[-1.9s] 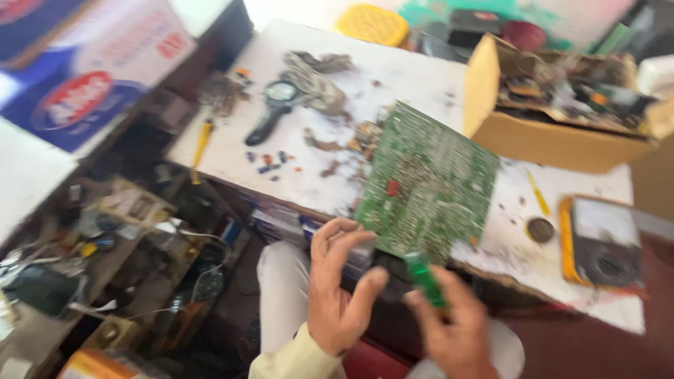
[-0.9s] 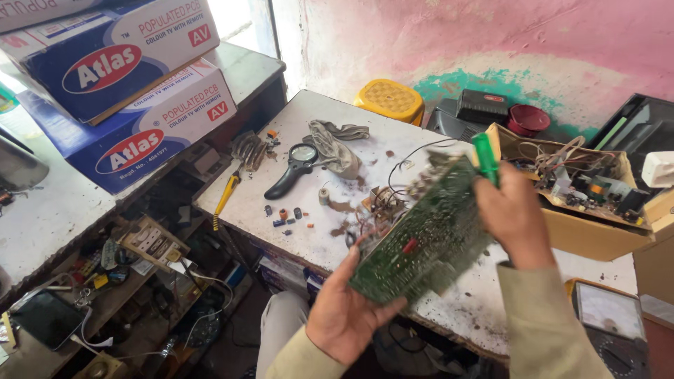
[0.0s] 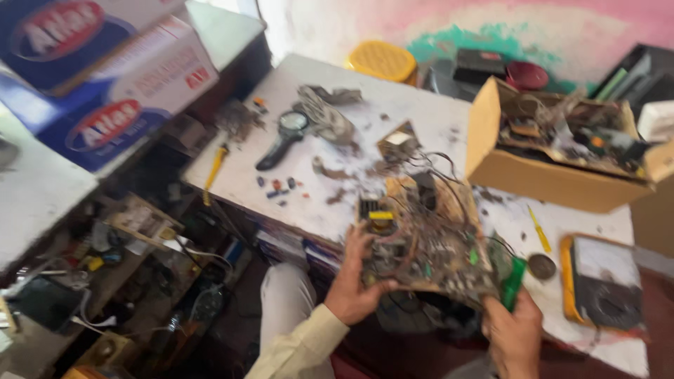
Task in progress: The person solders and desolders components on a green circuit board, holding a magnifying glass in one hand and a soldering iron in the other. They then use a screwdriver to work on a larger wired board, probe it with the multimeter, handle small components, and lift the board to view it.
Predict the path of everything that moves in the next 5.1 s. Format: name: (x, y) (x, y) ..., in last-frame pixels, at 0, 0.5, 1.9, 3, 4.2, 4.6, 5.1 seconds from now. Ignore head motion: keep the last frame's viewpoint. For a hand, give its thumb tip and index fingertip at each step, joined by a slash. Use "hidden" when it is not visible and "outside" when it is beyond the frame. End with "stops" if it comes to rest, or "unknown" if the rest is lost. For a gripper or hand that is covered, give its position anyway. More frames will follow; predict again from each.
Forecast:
wired circuit board: (427, 237) (405, 226) stops
green-handled screwdriver: (512, 290) outside (432, 341) (433, 323) (437, 308) (429, 326) (430, 328)
left hand: (395, 286)/(373, 235) (395, 301)/(359, 260) (415, 270)/(428, 246) (413, 258)/(430, 241) (418, 260)/(429, 243) (414, 257)/(422, 242) (431, 284)/(434, 272)
right hand: (484, 293)/(488, 284) (546, 378)/(547, 365) (435, 366)/(436, 337) (434, 345)/(434, 320) (431, 322)/(440, 315) (430, 331)/(427, 330) (443, 338)/(434, 326)

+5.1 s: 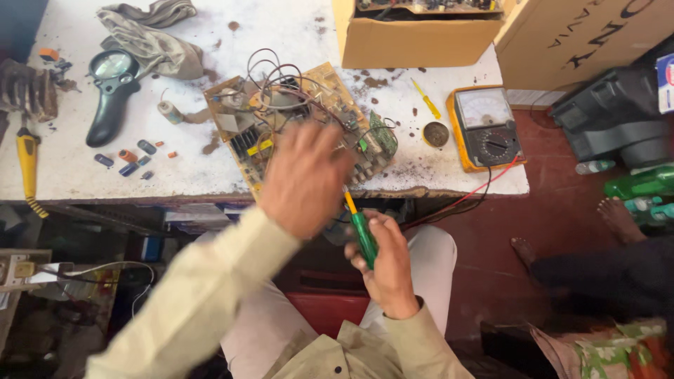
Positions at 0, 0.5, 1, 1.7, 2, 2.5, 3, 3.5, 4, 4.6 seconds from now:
green-handled screwdriver: (358, 221) (362, 215) (366, 209) (366, 206) (366, 203) (371, 202) (369, 202) (366, 198) (371, 198) (372, 197)
left hand: (339, 180)/(339, 167) (345, 200)/(354, 200) (353, 193)/(363, 189) (352, 193)/(364, 190) (358, 189)/(367, 188) (364, 188)/(370, 188) (368, 182)/(369, 186) stops
right hand: (371, 224)/(361, 218) (358, 224)/(364, 208) (379, 227)/(375, 223) (374, 225)/(376, 218) (388, 221)/(379, 215) (385, 218)/(389, 205) (373, 224)/(383, 207) (368, 219)/(378, 206) (376, 218)/(381, 207) (376, 218)/(386, 206)

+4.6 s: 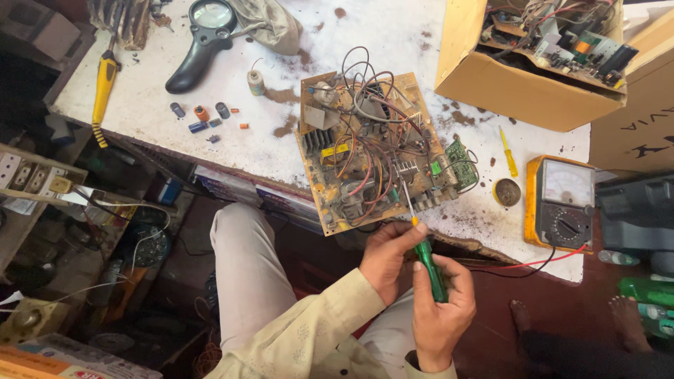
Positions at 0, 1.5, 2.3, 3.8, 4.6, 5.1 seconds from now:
green-handled screwdriver: (421, 245) (426, 246) (432, 245) (444, 265) (509, 173) (472, 126)
left hand: (417, 225)/(419, 227) (410, 225)/(420, 222) (421, 220)/(424, 222) (418, 227)/(429, 221) (206, 183)/(200, 182) (148, 96)/(142, 84)
right hand: (418, 268)/(432, 260) (427, 266)/(427, 259) (430, 266)/(441, 249) (442, 283)/(447, 267) (508, 190)/(516, 184) (471, 140)/(477, 117)

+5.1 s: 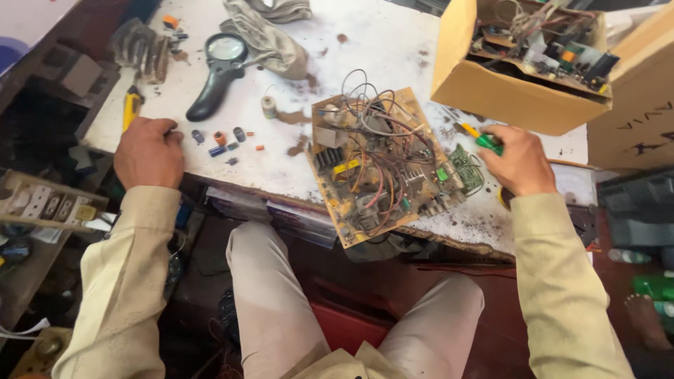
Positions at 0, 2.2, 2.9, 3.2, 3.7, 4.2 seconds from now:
wired circuit board: (381, 165) (381, 165) (381, 165) (391, 160) (396, 153) (405, 144)
small yellow screwdriver: hidden hidden (465, 210) (434, 187) (422, 177) (399, 209)
right hand: (479, 150)/(483, 129) (522, 162)/(527, 161) (477, 218)/(478, 204) (447, 201)/(448, 189) (425, 175)/(427, 167) (398, 189)/(395, 179)

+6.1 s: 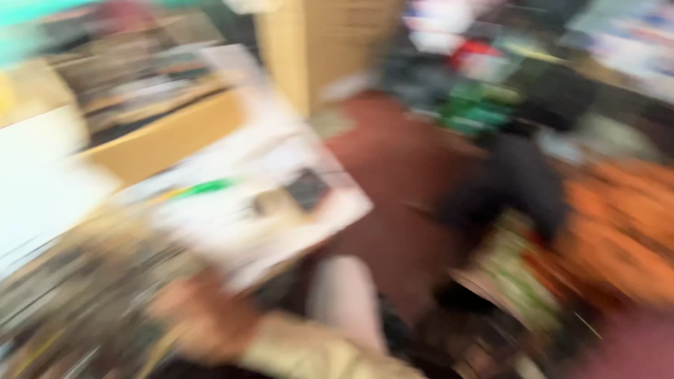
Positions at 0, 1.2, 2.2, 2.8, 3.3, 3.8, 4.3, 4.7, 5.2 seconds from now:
wired circuit board: (90, 295) (31, 369) (86, 310) (81, 309) (77, 315) stops
small yellow screwdriver: hidden hidden (156, 297) (147, 298) (137, 296) (145, 294) (149, 295) (146, 289) (146, 283)
left hand: (131, 350)/(93, 344) outside (115, 370)/(75, 358) stops
right hand: (185, 312)/(169, 287) (141, 248)/(135, 240) (165, 294)/(162, 288) (162, 289)/(156, 292) (160, 276)/(140, 278) (155, 270)/(138, 271) (173, 283)/(164, 290) (168, 273)/(155, 277) (160, 266)/(148, 269)

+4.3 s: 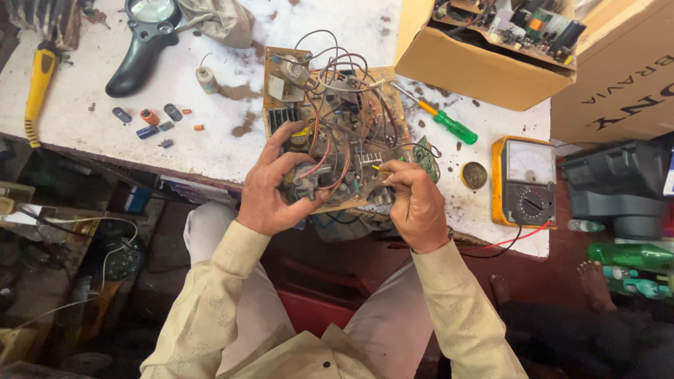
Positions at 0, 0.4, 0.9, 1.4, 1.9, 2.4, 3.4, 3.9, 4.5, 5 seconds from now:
wired circuit board: (337, 139) (335, 134) (335, 136) (339, 133) (336, 138) (337, 136) (356, 141) stops
small yellow screwdriver: (378, 168) (378, 163) (384, 159) (377, 165) (378, 161) (381, 164) (383, 170) (404, 164) (392, 158) (390, 161)
left hand: (324, 193)/(311, 163) (323, 192)/(310, 162) (323, 192)/(309, 162) (322, 192)/(311, 163) (323, 193)/(311, 165) (323, 192)/(311, 165) (371, 182)/(382, 160) (385, 174)/(385, 153) stops
right hand: (395, 177)/(396, 176) (399, 166)/(396, 162) (402, 157)/(399, 152) (397, 170)/(396, 166) (398, 153)/(391, 143) (402, 169)/(400, 163) (401, 175)/(396, 162) (399, 170)/(397, 153) (491, 146)/(498, 143) (457, 151)/(467, 138)

